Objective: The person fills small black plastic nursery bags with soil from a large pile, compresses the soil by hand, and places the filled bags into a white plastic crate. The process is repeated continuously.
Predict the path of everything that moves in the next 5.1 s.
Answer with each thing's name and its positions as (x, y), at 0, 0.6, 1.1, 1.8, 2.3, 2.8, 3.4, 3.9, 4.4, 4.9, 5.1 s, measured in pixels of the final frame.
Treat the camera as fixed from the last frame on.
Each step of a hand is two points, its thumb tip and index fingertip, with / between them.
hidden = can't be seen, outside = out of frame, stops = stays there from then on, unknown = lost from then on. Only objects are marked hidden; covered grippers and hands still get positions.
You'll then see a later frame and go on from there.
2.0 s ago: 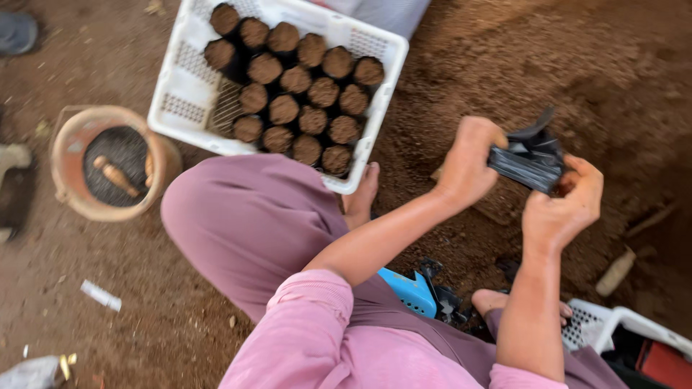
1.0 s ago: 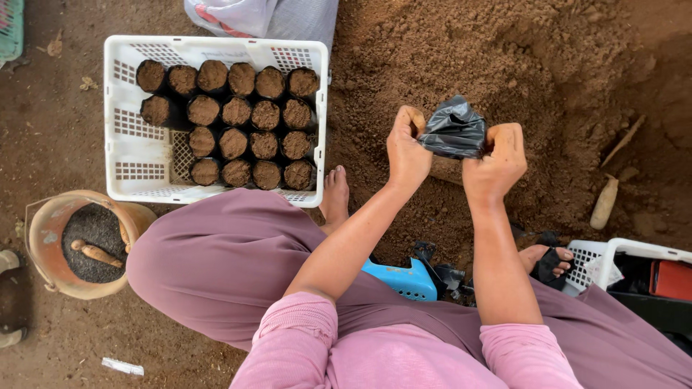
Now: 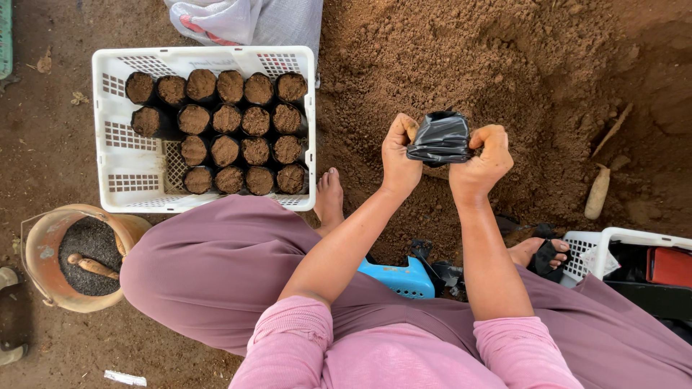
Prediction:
black plastic nursery bag: (440, 138) (433, 128) (435, 131) (438, 129) (442, 153) (467, 143) (456, 106) (449, 112) (468, 105) (461, 122) (446, 129)
left hand: (424, 132)/(413, 136) (423, 126)/(415, 115) (418, 131)/(405, 117) (417, 129)/(412, 118) (428, 144)/(434, 129) (450, 130)/(460, 122) (442, 103)/(449, 90) (439, 110)/(443, 101) (454, 112)/(458, 94) (441, 128)/(458, 102) (429, 135)/(448, 108)
right hand: (462, 133)/(475, 140) (440, 136)/(452, 129) (448, 133)/(466, 130) (455, 131)/(470, 134) (531, 170)/(526, 180) (557, 135)/(533, 144) (566, 115)/(535, 98) (501, 92)/(464, 87) (469, 112)/(474, 88) (479, 128)/(493, 132) (493, 116)/(493, 115)

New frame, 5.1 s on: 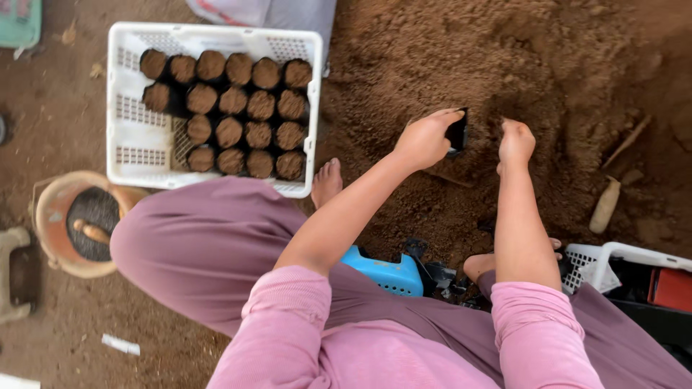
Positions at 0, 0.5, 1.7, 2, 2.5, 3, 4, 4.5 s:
black plastic nursery bag: (456, 132) (461, 132) (450, 133) (465, 139) (493, 134) (496, 127) (509, 130) (565, 134)
left hand: (438, 138)/(460, 111) (445, 141)/(461, 113) (445, 135)/(456, 118) (420, 104)/(452, 103) (430, 97)/(481, 114) (430, 91)/(487, 98) (439, 94)/(500, 92) (492, 197)/(507, 187)
right hand: (508, 122)/(508, 121) (498, 89)/(515, 82) (440, 150)/(450, 147) (468, 137)/(469, 138) (494, 144)/(495, 132) (501, 142)/(505, 126) (510, 131)/(509, 124) (568, 147)/(576, 143)

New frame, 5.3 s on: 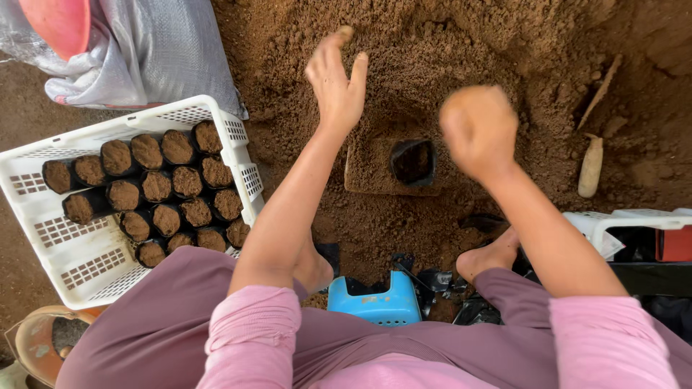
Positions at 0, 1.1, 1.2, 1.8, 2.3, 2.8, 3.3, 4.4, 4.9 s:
black plastic nursery bag: (412, 162) (402, 166) (405, 165) (418, 151) (412, 141) (419, 154) (413, 167) (398, 151) (397, 150)
left hand: (366, 52)/(352, 33) (393, 160)/(394, 149) (392, 162)/(385, 156) (425, 138)/(422, 144) (427, 155)/(411, 156) (415, 159)/(410, 154) (400, 163)/(409, 157) (386, 154)/(400, 122) (378, 150)/(400, 120)
right hand: (444, 123)/(447, 119) (458, 90)/(436, 92) (460, 86)/(438, 93) (548, 99)/(518, 98) (534, 103)/(510, 104) (519, 98)/(493, 98) (459, 107)/(441, 114) (425, 146)/(420, 136) (420, 176)/(433, 168)

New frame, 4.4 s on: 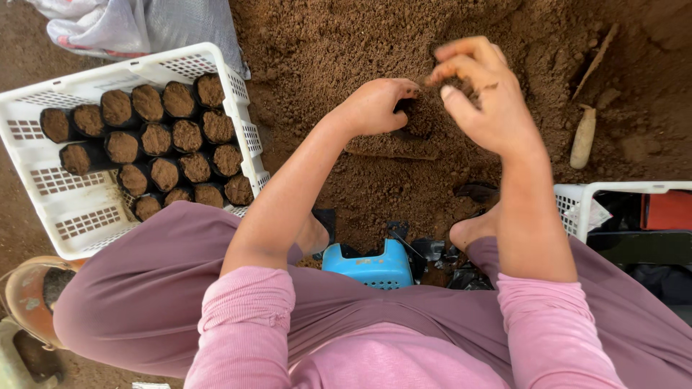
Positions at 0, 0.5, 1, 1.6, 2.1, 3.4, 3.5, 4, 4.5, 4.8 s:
left hand: (399, 118)/(415, 86) (391, 114)/(415, 85) (396, 115)/(417, 96) (399, 119)/(394, 133) (408, 119)/(413, 143) (394, 98)/(386, 105) (394, 98)/(388, 103) (395, 86)/(390, 83) (401, 118)/(420, 95) (398, 113)/(407, 86)
right hand: (443, 98)/(438, 90) (432, 144)/(445, 137) (423, 151)/(421, 126) (417, 154)/(405, 123) (431, 140)/(419, 115) (435, 95)/(443, 113) (424, 99)/(436, 117) (420, 48)/(444, 22) (491, 29)/(475, 40) (475, 30)/(459, 52)

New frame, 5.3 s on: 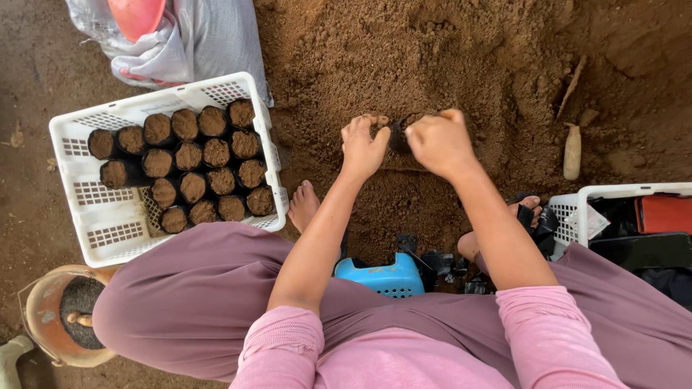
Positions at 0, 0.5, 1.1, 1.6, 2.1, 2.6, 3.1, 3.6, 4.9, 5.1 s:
black plastic nursery bag: (398, 134) (412, 129) (408, 129) (405, 126) (392, 126) (388, 120) (395, 116) (363, 119) (124, 213) (137, 239)
left hand: (387, 130)/(378, 123) (396, 127)/(390, 126) (390, 124)/(387, 123) (389, 128)/(387, 130) (364, 112)/(376, 99) (404, 149)/(376, 100) (411, 148)/(387, 93) (389, 138)/(363, 92) (127, 276)/(112, 269) (127, 279)/(106, 271)
right hand: (414, 125)/(414, 134) (427, 126)/(436, 137) (426, 119)/(434, 133) (423, 116)/(423, 121) (440, 74)/(434, 89) (422, 75)/(418, 69) (443, 49)/(427, 66) (358, 124)/(358, 88) (116, 224)/(111, 197) (138, 248)/(116, 228)

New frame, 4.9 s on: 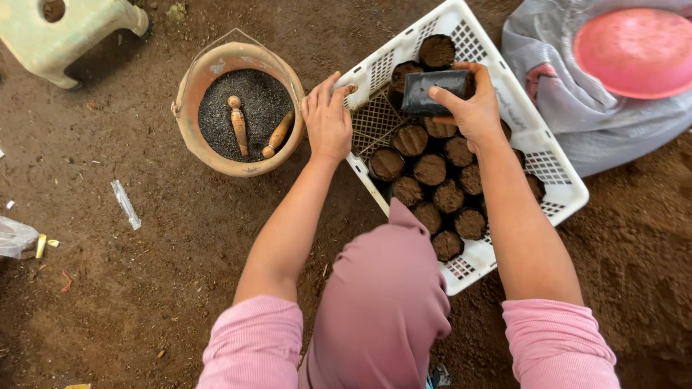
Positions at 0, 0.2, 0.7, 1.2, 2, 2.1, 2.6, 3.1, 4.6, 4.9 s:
black plastic nursery bag: (436, 92) (394, 106) (354, 119) (373, 106) stops
left hand: (343, 110)/(346, 91) (342, 114)/(344, 88) (336, 111)/(336, 80) (330, 108)/(330, 80) (601, 129)/(586, 116) (651, 206)/(679, 180) outside outside outside outside
right hand: (430, 96)/(451, 69) (388, 115)/(400, 77) (348, 131)/(353, 101) (351, 136)/(353, 90) outside outside outside outside outside outside

